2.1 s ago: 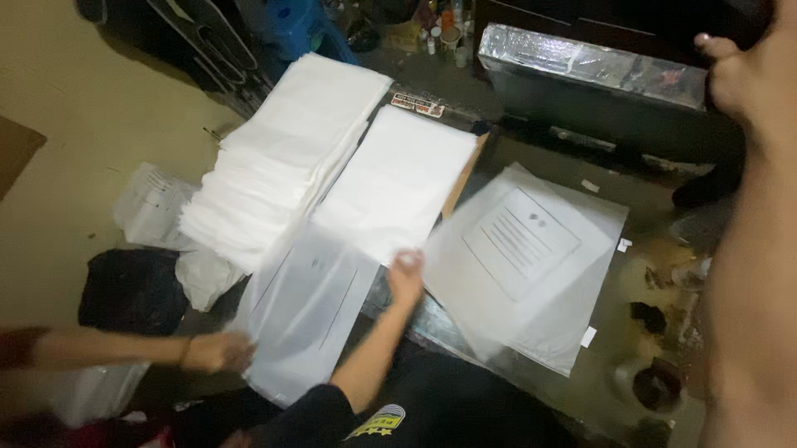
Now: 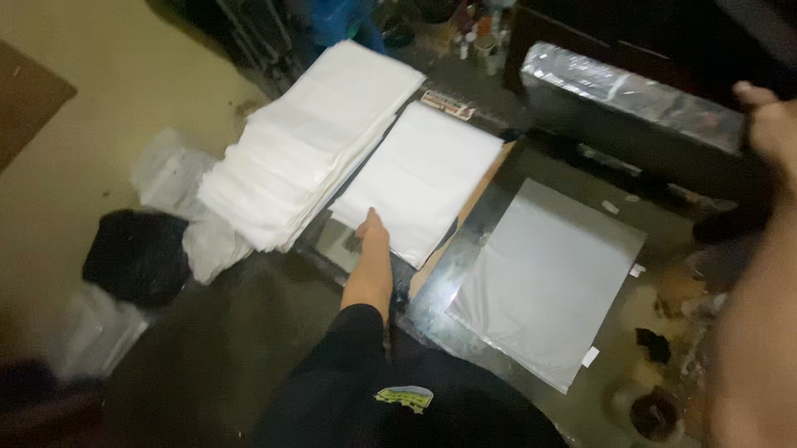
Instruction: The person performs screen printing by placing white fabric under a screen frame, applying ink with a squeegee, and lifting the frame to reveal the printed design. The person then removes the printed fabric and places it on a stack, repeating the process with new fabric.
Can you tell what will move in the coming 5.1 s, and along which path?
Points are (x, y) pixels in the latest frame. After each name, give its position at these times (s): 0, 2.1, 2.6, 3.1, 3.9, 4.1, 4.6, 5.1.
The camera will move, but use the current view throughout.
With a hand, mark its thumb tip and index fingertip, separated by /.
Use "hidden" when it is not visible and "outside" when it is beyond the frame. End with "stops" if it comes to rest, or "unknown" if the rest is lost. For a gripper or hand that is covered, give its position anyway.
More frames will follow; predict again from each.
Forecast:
screen printing frame: (635, 106) hidden hidden hidden (705, 128) (711, 128) (707, 127) (682, 150)
small stack of white sheets: (421, 182) (547, 282) (544, 279) (545, 286) (545, 283) (544, 279) stops
left hand: (373, 212)/(359, 237) (505, 314)/(493, 342) (486, 320)/(476, 329) (522, 228)/(491, 229) (521, 209)/(507, 227) (524, 201)/(510, 218) (529, 203)/(511, 216) (507, 230)/(475, 216)

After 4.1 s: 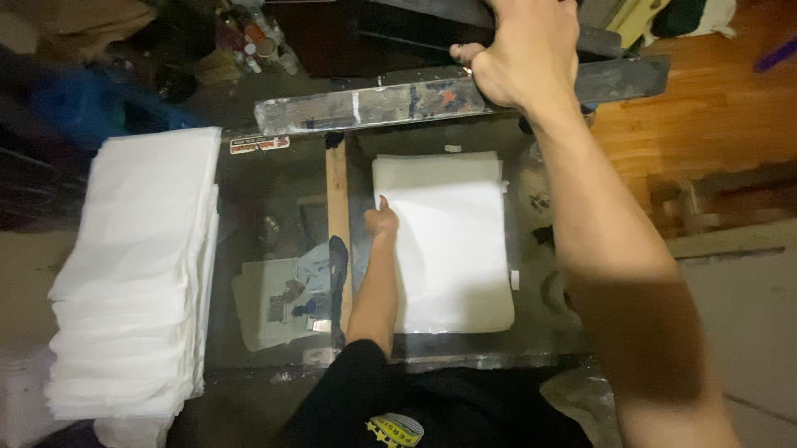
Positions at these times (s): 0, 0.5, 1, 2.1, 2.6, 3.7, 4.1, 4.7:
screen printing frame: (455, 82) (451, 83) (451, 108) (435, 204) (424, 202) (433, 162) (447, 83) (433, 185)
dark squeegee: (492, 25) (504, 28) hidden (425, 105) (448, 258) (475, 154) (475, 173) (475, 196)
small stack of white sheets: (443, 245) (443, 237) (442, 243) (429, 295) stops
translucent printed sheet: hidden hidden hidden hidden hidden (432, 260) (434, 222) (183, 322)
left hand: (381, 195)/(381, 214) (385, 195)/(381, 213) (383, 232)/(350, 236) (378, 302)/(371, 292) (361, 298)/(358, 304) (398, 287)/(382, 250) (397, 290)/(372, 279) (273, 371)/(259, 333)
right hand: (457, 49)/(478, 1) (457, 57)/(477, 15) (466, 73)/(486, 68) (428, 128)/(423, 103) (451, 289)/(446, 258) (482, 181)/(486, 141) (501, 58)/(519, 59) (476, 220)/(469, 196)

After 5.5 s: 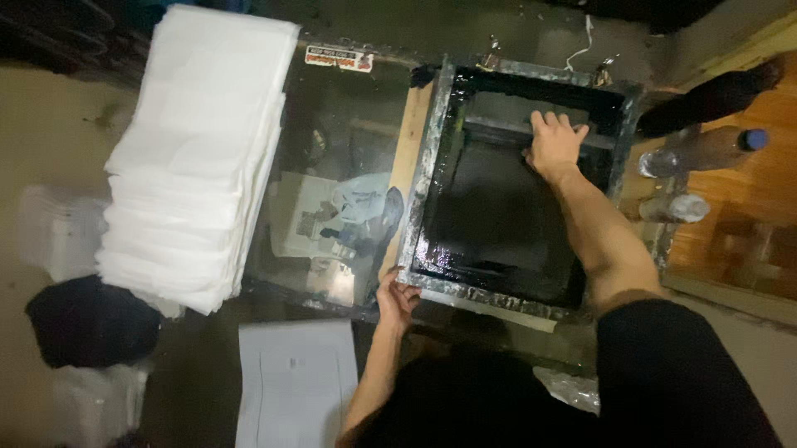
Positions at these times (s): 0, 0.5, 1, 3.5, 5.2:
screen printing frame: (513, 189) (564, 208) hidden (575, 135) (563, 182)
dark squeegee: (538, 131) (596, 217) hidden hidden (629, 172)
translucent printed sheet: hidden (497, 290) (497, 229) hidden hidden
left hand: (396, 272)/(405, 277) (442, 283)/(423, 259) (402, 271)/(399, 261) (354, 275)/(351, 258) (449, 293)/(445, 255)
right hand: (529, 158)/(531, 137) (596, 263)/(622, 230) unknown

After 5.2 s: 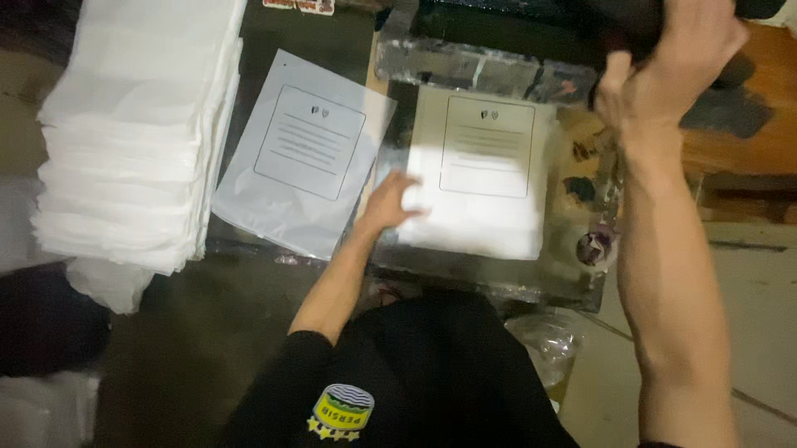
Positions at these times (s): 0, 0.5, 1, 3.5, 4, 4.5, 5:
screen printing frame: (548, 44) (548, 22) (548, 2) (541, 9) (484, 117) (470, 111) (454, 114)
dark squeegee: (610, 19) hidden hidden hidden (508, 108) (493, 83) (473, 199)
translucent printed sheet: (481, 168) (495, 142) (341, 151) hidden hidden hidden hidden
left hand: (433, 219)/(427, 183) (433, 205)/(431, 203) (263, 182)/(262, 167) (268, 203)/(231, 201) (410, 219)/(385, 195) (404, 211)/(381, 186) (396, 219)/(370, 207)

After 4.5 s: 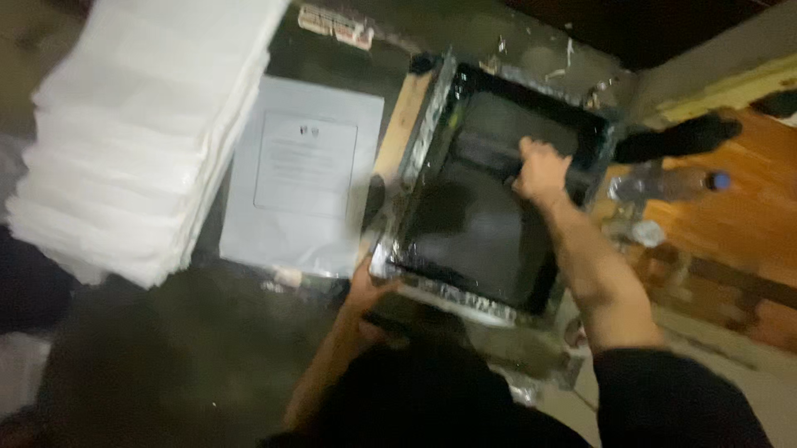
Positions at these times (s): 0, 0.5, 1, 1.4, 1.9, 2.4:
screen printing frame: (496, 193) (480, 198) (482, 180) (518, 215) (623, 111) (556, 199)
dark squeegee: (523, 162) (480, 273) (516, 158) (547, 295) (571, 267) (600, 233)
translucent printed sheet: hidden hidden hidden hidden (467, 214) (307, 217)
left hand: (409, 280)/(389, 246) (399, 288)/(373, 263) (397, 278)/(368, 252) (426, 274)/(389, 244) (383, 246)/(358, 239) (347, 250)/(341, 254)
right hand: (518, 186)/(523, 147) (483, 287)/(485, 260) (511, 179)/(518, 148) (533, 303)/(548, 277) (752, 101)/outside (603, 271)/(632, 243)

